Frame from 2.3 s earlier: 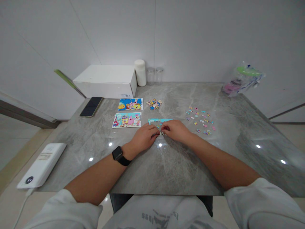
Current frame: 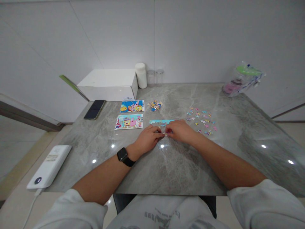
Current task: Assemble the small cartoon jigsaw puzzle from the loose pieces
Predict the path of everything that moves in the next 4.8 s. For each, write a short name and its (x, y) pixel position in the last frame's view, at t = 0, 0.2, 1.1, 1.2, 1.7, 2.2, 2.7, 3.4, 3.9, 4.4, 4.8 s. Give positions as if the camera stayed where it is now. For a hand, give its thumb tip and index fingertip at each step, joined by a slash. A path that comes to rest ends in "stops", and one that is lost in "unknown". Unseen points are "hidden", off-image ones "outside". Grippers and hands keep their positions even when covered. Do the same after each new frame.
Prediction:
left hand: (160, 137)/(166, 137) (160, 137)/(166, 137) (152, 135)/(152, 119) (151, 137)/(153, 121) (152, 137)/(154, 125) (152, 137)/(154, 125) (152, 135)/(154, 122) (160, 137)/(162, 131) (159, 134)/(160, 130) (147, 120)/(150, 120) (149, 122)/(151, 120)
right hand: (168, 135)/(167, 133) (167, 135)/(167, 133) (177, 132)/(173, 124) (178, 134)/(173, 125) (177, 135)/(172, 125) (177, 134)/(172, 125) (177, 134)/(172, 125) (177, 127)/(175, 122) (174, 121)/(172, 120) (175, 114)/(174, 118) (175, 113)/(176, 118)

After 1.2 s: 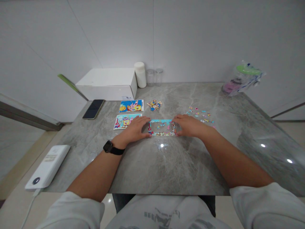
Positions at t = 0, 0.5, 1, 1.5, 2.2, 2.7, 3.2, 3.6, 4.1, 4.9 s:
left hand: (151, 136)/(152, 121) (151, 137)/(153, 124) (152, 136)/(153, 124) (152, 135)/(154, 122) (159, 137)/(161, 131) (158, 134)/(159, 129) (146, 120)/(149, 119) (148, 121)/(150, 120) stops
right hand: (177, 134)/(172, 125) (177, 135)/(172, 125) (177, 134)/(171, 125) (177, 134)/(171, 124) (176, 126)/(174, 122) (173, 121)/(172, 120) (174, 114)/(174, 118) (174, 113)/(175, 118) (216, 91)/(214, 90) (211, 117)/(209, 116)

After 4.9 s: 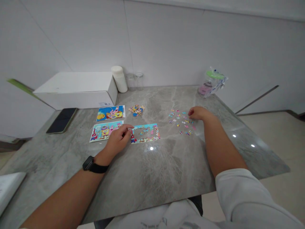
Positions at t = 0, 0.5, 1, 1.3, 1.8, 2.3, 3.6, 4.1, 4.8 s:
small yellow patterned jigsaw piece: (190, 118) (183, 113) (143, 131) (139, 132) (139, 132) (140, 132) (144, 135) stops
left hand: (131, 131)/(133, 129) (135, 136)/(138, 133) (139, 138)/(140, 135) (139, 134)/(140, 136) (138, 133)/(138, 136) (139, 134)/(138, 138) (153, 164)/(153, 150) stops
right hand: (191, 118)/(189, 117) (183, 113)/(184, 113) (142, 132)/(145, 130) (139, 135)/(142, 132) (141, 137)/(137, 131) (141, 137)/(138, 132) (146, 134)/(144, 135) stops

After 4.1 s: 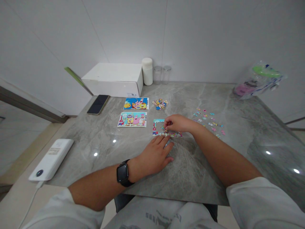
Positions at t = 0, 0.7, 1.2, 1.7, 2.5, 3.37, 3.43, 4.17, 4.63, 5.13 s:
small yellow and blue jigsaw piece: hidden hidden hidden hidden hidden hidden hidden (214, 123) (213, 116) (174, 102)
left hand: (173, 160)/(174, 146) (173, 160)/(173, 145) (172, 159)/(173, 144) (173, 159)/(174, 145) (171, 157)/(176, 158) (164, 135)/(157, 143) (164, 135)/(158, 143) (164, 136)/(159, 144) (164, 136)/(161, 143) (163, 130)/(161, 134)
right hand: (167, 129)/(165, 130) (167, 130)/(165, 129) (167, 130)/(165, 130) (169, 123)/(166, 124) (189, 104)/(188, 104) (207, 124)/(206, 122) (207, 125)/(206, 123) (216, 126)/(214, 123) (214, 119)/(211, 117) (175, 105)/(176, 100)

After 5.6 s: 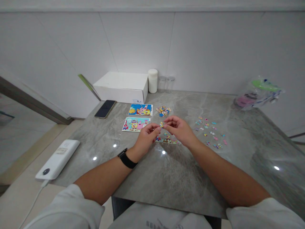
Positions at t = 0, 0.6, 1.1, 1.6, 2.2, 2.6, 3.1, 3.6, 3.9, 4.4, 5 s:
small yellow and blue jigsaw piece: (162, 125) (164, 126) (162, 127) (163, 127) (170, 127) (168, 128) (166, 129) stops
left hand: (161, 128)/(159, 129) (164, 130)/(160, 133) (162, 127)/(158, 131) (163, 129)/(160, 134) (164, 140)/(166, 135) (165, 142)/(165, 138) (165, 142)/(165, 138) (166, 142)/(164, 138) stops
right hand: (162, 126)/(164, 123) (165, 127)/(163, 123) (163, 125)/(165, 128) (164, 126)/(166, 127) (170, 125)/(172, 126) (168, 127)/(169, 128) (166, 128)/(165, 129) stops

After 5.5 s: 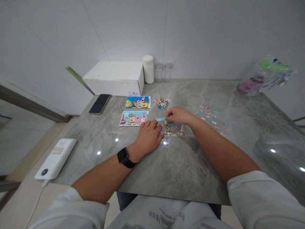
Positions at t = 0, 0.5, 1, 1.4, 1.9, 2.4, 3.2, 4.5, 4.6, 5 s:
left hand: (164, 134)/(162, 129) (164, 134)/(162, 128) (166, 135)/(166, 131) (167, 136)/(168, 132) (168, 137)/(169, 133) (166, 135)/(166, 135) (167, 136)/(167, 131) (165, 134)/(165, 129) stops
right hand: (167, 119)/(167, 121) (167, 121)/(168, 123) (167, 121)/(168, 122) (169, 117)/(170, 120) (170, 116)/(172, 118) (168, 118)/(170, 119) (169, 115)/(169, 116) stops

